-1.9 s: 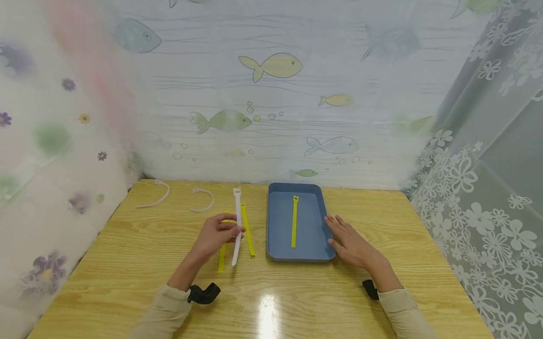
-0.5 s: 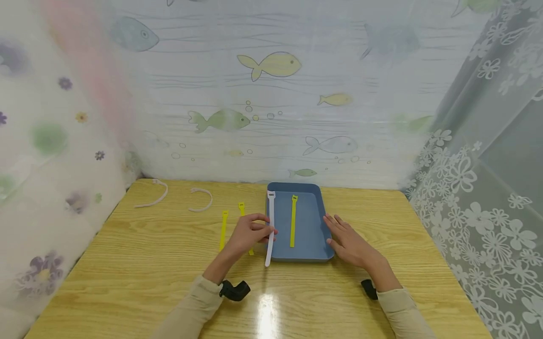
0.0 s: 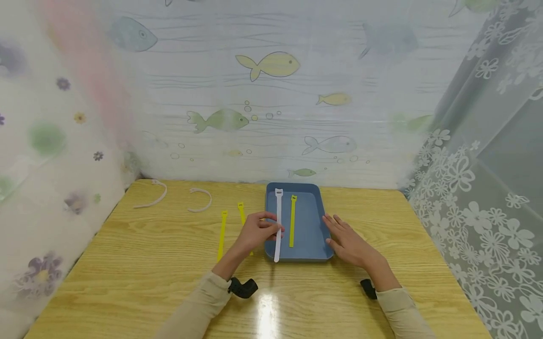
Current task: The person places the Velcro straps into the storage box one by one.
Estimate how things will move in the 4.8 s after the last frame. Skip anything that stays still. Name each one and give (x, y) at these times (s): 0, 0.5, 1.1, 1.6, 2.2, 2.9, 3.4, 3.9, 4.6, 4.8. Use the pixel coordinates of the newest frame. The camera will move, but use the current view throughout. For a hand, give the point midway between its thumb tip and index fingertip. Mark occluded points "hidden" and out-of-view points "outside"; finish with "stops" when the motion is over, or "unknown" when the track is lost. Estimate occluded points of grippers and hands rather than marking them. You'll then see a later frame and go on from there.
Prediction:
white Velcro strap: (279, 225) (284, 223) (286, 217) (287, 216) (290, 216) (292, 214) (292, 216) (293, 219) (295, 226) (294, 226)
left hand: (278, 223) (282, 221) (286, 218) (288, 217) (288, 215) (289, 214) (289, 215) (289, 216) (291, 213) (290, 212)

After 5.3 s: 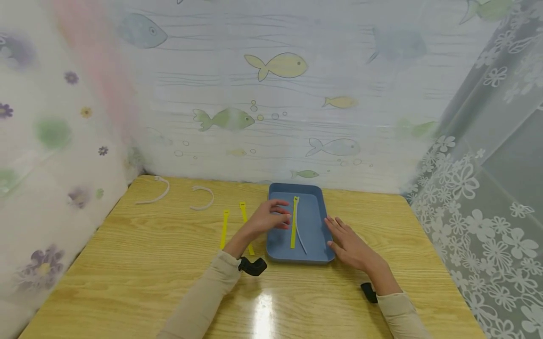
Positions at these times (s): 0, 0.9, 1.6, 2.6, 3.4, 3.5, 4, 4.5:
left hand: (288, 211) (244, 208) (221, 224) (217, 231) (220, 234) stops

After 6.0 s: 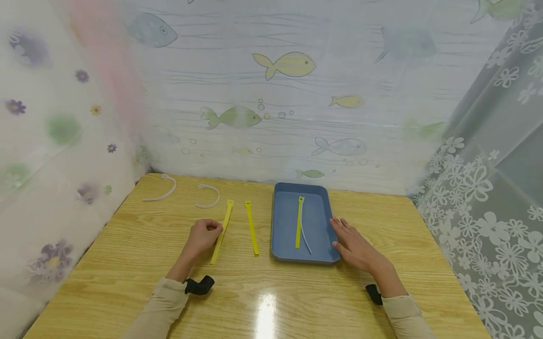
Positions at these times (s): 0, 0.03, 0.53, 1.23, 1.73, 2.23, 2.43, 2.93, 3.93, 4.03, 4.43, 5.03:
yellow Velcro strap: (223, 231) (223, 231) (223, 231) (225, 233) (233, 229) (241, 225) (245, 224) (258, 224) (277, 222) (279, 221) (284, 222) (292, 222)
left hand: (219, 229) (219, 228) (220, 227) (224, 226) (231, 224) (239, 222) (242, 221) (256, 222) (274, 220) (276, 219) (282, 217) (289, 215)

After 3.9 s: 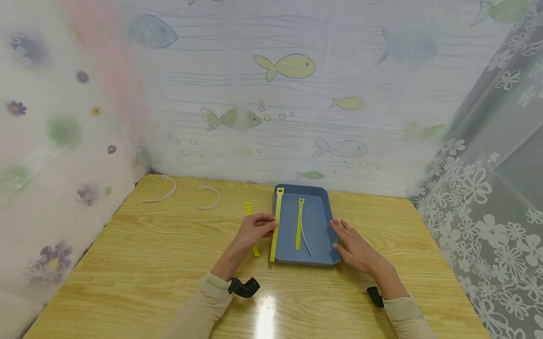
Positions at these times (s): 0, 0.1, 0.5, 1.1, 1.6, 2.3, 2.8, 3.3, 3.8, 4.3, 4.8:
yellow Velcro strap: (277, 224) (278, 223) (283, 224) (291, 224) (294, 222) (296, 221) (295, 224) stops
left hand: (274, 222) (276, 221) (281, 218) (289, 216) (292, 216) (292, 216) (288, 219) (290, 217) (291, 215) (280, 214) (261, 217)

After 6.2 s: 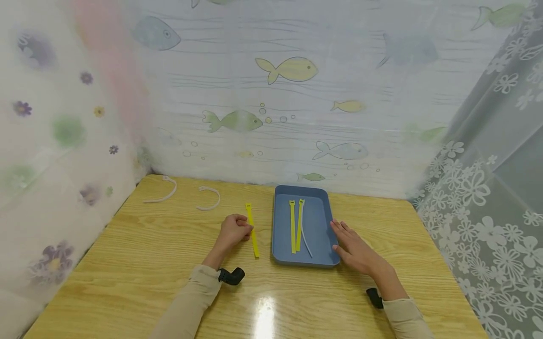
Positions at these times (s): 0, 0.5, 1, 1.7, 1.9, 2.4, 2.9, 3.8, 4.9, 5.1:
yellow Velcro strap: (253, 231) (253, 231) (249, 230) (245, 230) (244, 230) (243, 230) (242, 230) (243, 230) (248, 222) (249, 221)

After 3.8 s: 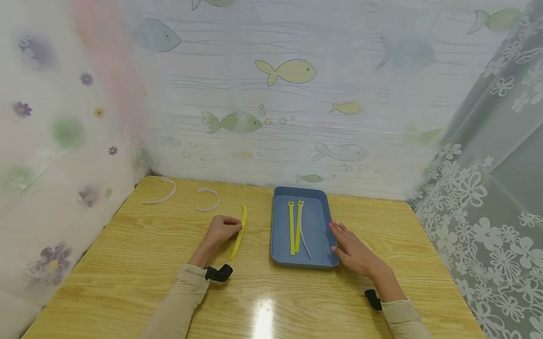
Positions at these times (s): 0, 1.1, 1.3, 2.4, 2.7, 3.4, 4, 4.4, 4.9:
yellow Velcro strap: (242, 232) (248, 223) (249, 222) (261, 220) (268, 223) (280, 230) (289, 231) (292, 228) (296, 229)
left hand: (239, 225) (244, 219) (246, 218) (259, 215) (266, 216) (279, 223) (286, 223) (288, 220) (291, 220)

